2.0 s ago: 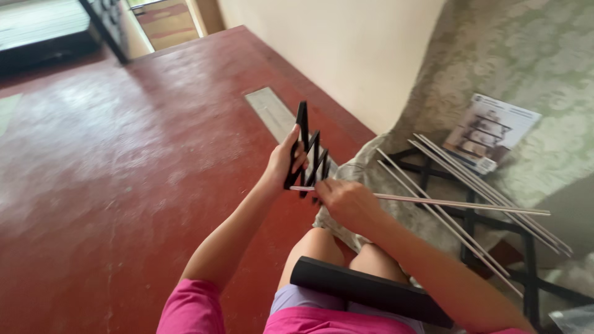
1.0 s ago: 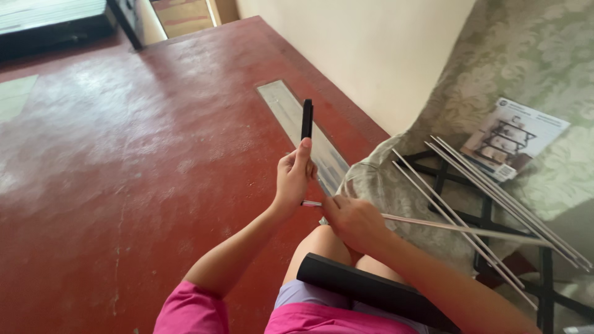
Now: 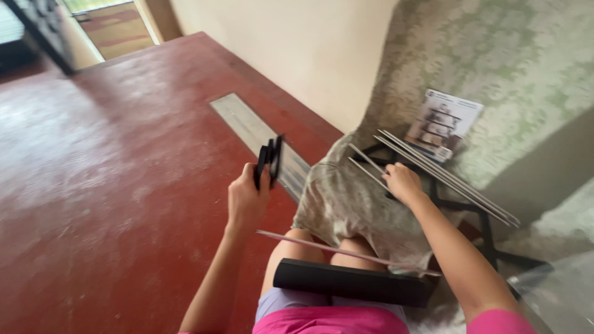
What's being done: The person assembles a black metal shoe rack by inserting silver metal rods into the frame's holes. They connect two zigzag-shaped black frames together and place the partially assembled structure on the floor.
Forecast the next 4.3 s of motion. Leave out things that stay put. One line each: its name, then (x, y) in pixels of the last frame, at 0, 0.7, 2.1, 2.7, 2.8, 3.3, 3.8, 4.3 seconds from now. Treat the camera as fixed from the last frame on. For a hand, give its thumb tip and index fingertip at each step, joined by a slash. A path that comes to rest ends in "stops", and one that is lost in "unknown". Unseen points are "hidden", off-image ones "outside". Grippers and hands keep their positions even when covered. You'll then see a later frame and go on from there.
black zigzag rack frame: (266, 165) (278, 179) (276, 167) (273, 232) (278, 235) (285, 240) (287, 234) (284, 217)
silver metal rod: (348, 253) (346, 276) (339, 280) (359, 306) (368, 301) (361, 326) (384, 320) (355, 303)
silver metal rod: (408, 190) (368, 198) (377, 208) (388, 223) (391, 222) (400, 233) (407, 240) (391, 241)
left hand: (265, 166)/(262, 171) (262, 169)/(260, 152) (264, 163)/(261, 148) (264, 197)/(290, 205) (269, 201)/(297, 218) (290, 207)/(299, 231) (304, 216)/(306, 237) (296, 205)/(306, 218)
right hand: (384, 176)/(388, 175) (333, 191)/(323, 173) (331, 193)/(331, 179) (328, 224)/(327, 215) (325, 234)/(331, 229) (325, 247)/(334, 242) (324, 252)/(337, 250) (315, 241)/(322, 237)

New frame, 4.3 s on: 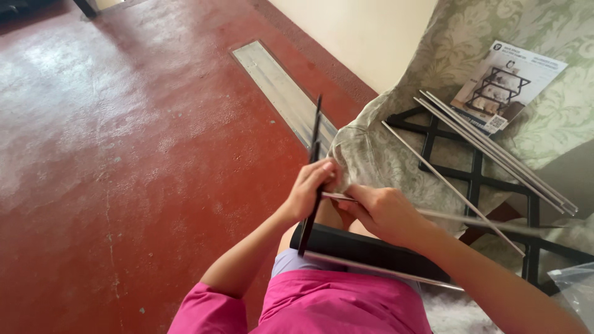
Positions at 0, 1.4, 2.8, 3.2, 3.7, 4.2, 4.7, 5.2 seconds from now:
black zigzag rack frame: (313, 176) (313, 195) (285, 208) (295, 157) (284, 123) (317, 139) (311, 146) (307, 145)
silver metal rod: (382, 270) (405, 280) (368, 287) (374, 291) (384, 288) (368, 273) (370, 278) (372, 283)
silver metal rod: (436, 214) (433, 232) (353, 237) (342, 277) (367, 215) (394, 237) (398, 227) (395, 230)
silver metal rod: (453, 188) (453, 188) (452, 202) (422, 208) (417, 199) (410, 228) (425, 239) (425, 249)
left hand: (326, 164)/(336, 179) (314, 169)/(297, 159) (288, 191)/(287, 180) (280, 178)/(284, 161) (271, 181)/(264, 158) (298, 178)/(308, 151) (301, 161)/(313, 171) (298, 156)/(306, 171)
right hand: (346, 204)/(352, 200) (318, 222)/(331, 220) (377, 168)/(377, 166) (360, 186)/(365, 185) (362, 181)/(364, 174) (346, 212)/(339, 194) (346, 217)/(338, 196) (340, 224)/(337, 207)

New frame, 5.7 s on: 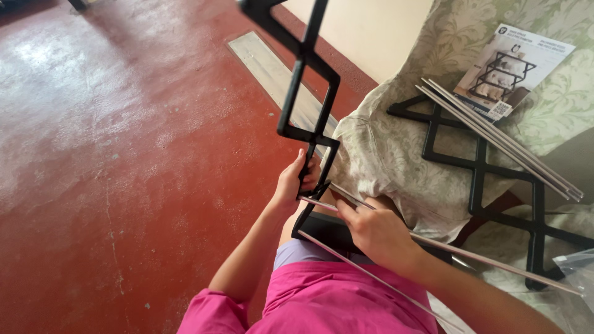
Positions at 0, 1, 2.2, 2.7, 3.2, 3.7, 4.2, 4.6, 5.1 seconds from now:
black zigzag rack frame: (313, 139) (311, 137) (317, 142) (313, 146) (312, 147) (313, 150) (305, 160) (306, 160) (308, 167)
silver metal rod: (381, 281) (369, 272) (373, 273) (371, 279) (372, 280) (365, 279) (371, 283) (373, 286) (373, 288)
silver metal rod: (441, 246) (431, 243) (436, 233) (421, 240) (422, 224) (400, 242) (397, 255) (396, 260) (403, 269)
silver metal rod: hidden hidden hidden hidden (503, 142) (457, 184) (440, 196) (427, 211) (426, 199)
left hand: (300, 149)/(309, 168) (301, 153)/(311, 168) (306, 151)/(314, 174) (319, 155)/(323, 147) (301, 145)/(318, 147) (307, 133)/(318, 151) (323, 143)/(317, 159) (322, 138)/(317, 157) (328, 139)/(328, 158)
right hand: (347, 220)/(340, 203) (339, 217)/(338, 204) (350, 210)/(359, 215) (351, 215)/(354, 219) (482, 132)/(484, 125) (416, 160)/(413, 158) (395, 183)/(394, 178) (387, 192)/(386, 187) (384, 189)/(392, 189)

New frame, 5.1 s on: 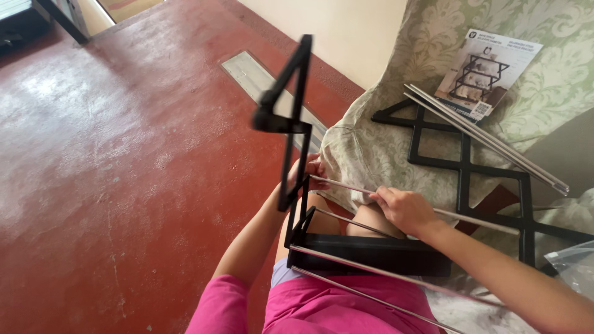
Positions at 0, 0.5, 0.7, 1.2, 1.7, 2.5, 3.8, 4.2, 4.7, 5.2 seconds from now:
black zigzag rack frame: (299, 181) (302, 182) (323, 183) (285, 192) (293, 188) (294, 196) (310, 186) (316, 162) (318, 152) (305, 161)
silver metal rod: (371, 299) (375, 300) (380, 299) (375, 304) (375, 304) (368, 296) (372, 290) (360, 285) (369, 290) (361, 290)
silver metal rod: (382, 234) (380, 233) (381, 233) (381, 238) (382, 238) (381, 230) (382, 229) (386, 230) (398, 235) (400, 239)
silver metal rod: (399, 276) (379, 289) (389, 293) (375, 295) (389, 293) (373, 293) (378, 286) (381, 269) (380, 276) (381, 270)
silver metal rod: (415, 205) (424, 192) (426, 192) (422, 189) (421, 195) (426, 196) (430, 197) (426, 206) (427, 207) (421, 205)
silver metal rod: hidden hidden hidden hidden hidden hidden hidden hidden (475, 140) (443, 129)
left hand: (317, 152)/(318, 171) (312, 146)/(318, 175) (303, 143)/(312, 171) (316, 151)/(300, 174) (323, 155)/(304, 173) (319, 168)/(309, 189) (331, 176)/(326, 186) (281, 146)/(304, 144) (312, 158)/(322, 167) (298, 132)/(302, 142)
right hand: (373, 198)/(381, 198) (356, 187)/(366, 188) (353, 188)/(355, 186) (333, 186)/(346, 187) (329, 190)/(342, 187) (332, 190)/(342, 188) (333, 186)/(345, 188) (339, 175)/(351, 180) (430, 122)/(435, 113) (421, 124)/(422, 118)

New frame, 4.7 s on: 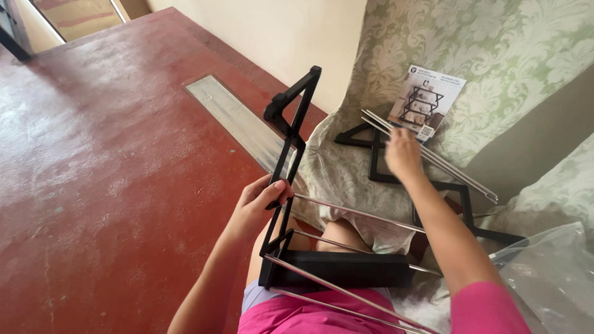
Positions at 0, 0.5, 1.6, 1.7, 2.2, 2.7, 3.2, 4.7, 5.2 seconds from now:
black zigzag rack frame: (286, 176) (274, 185) (263, 179) (264, 178) (268, 178) (271, 175) (270, 185) (285, 179) (289, 180)
silver metal rod: (343, 311) (324, 333) outside outside outside stops
silver metal rod: (367, 252) (369, 256) (357, 261) (358, 261) (359, 260) (361, 257) (357, 264) (361, 258) (369, 252)
silver metal rod: (353, 295) (354, 288) (358, 278) (358, 278) (366, 283) (371, 277) (348, 288) (345, 293) (340, 292)
silver metal rod: (390, 223) (384, 221) (367, 210) (368, 210) (377, 217) (379, 211) (378, 222) (387, 224) (387, 220)
silver metal rod: (427, 158) (399, 149) (389, 219) (389, 220) (407, 224) (411, 225) (405, 215) (407, 254) (371, 276)
left hand: (281, 182)/(291, 190) (265, 157)/(270, 167) (253, 150)/(263, 163) (255, 149)/(264, 164) (253, 147)/(267, 166) (259, 147)/(267, 166) (258, 144)/(270, 175) (290, 155)/(295, 164) (289, 153)/(295, 153)
right hand: (387, 143)/(391, 134) (379, 145)/(380, 139) (340, 213)/(342, 204) (341, 214)/(344, 206) (347, 220)/(348, 202) (336, 217)/(351, 212) (307, 213)/(320, 209) (314, 227)/(317, 223) (407, 164)/(411, 160)

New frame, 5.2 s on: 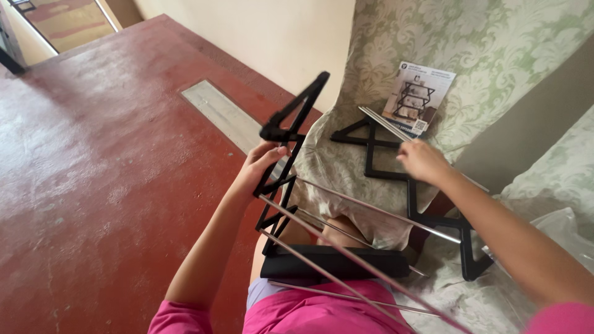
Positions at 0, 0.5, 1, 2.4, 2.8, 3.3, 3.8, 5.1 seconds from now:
black zigzag rack frame: (283, 176) (278, 173) (274, 175) (255, 198) (253, 201) (278, 221) (266, 245) (272, 180)
silver metal rod: (336, 281) (314, 272) (308, 275) (307, 288) (306, 290) hidden hidden hidden
silver metal rod: (378, 210) (378, 215) (374, 218) (367, 242) (371, 248) (376, 238) (375, 240) (376, 213)
silver metal rod: (365, 264) (336, 256) (323, 261) (302, 285) (294, 288) (306, 300) (300, 310) (303, 266)
silver metal rod: hidden (421, 147) (390, 190) (407, 196) (413, 208) (411, 216) (402, 214) (375, 185)
left hand: (282, 150)/(288, 150) (271, 153)/(282, 147) (303, 147)/(308, 134) (302, 168)/(296, 174) (302, 166)/(292, 177) (278, 187)/(304, 174) (295, 163)/(289, 185) (245, 139)/(265, 133)
right hand: (397, 158)/(402, 154) (417, 147)/(418, 141) (383, 191)/(382, 193) (359, 192)/(357, 176) (355, 200)/(356, 183) (339, 197)/(344, 198) (317, 200)/(316, 210) (311, 157)/(313, 167)

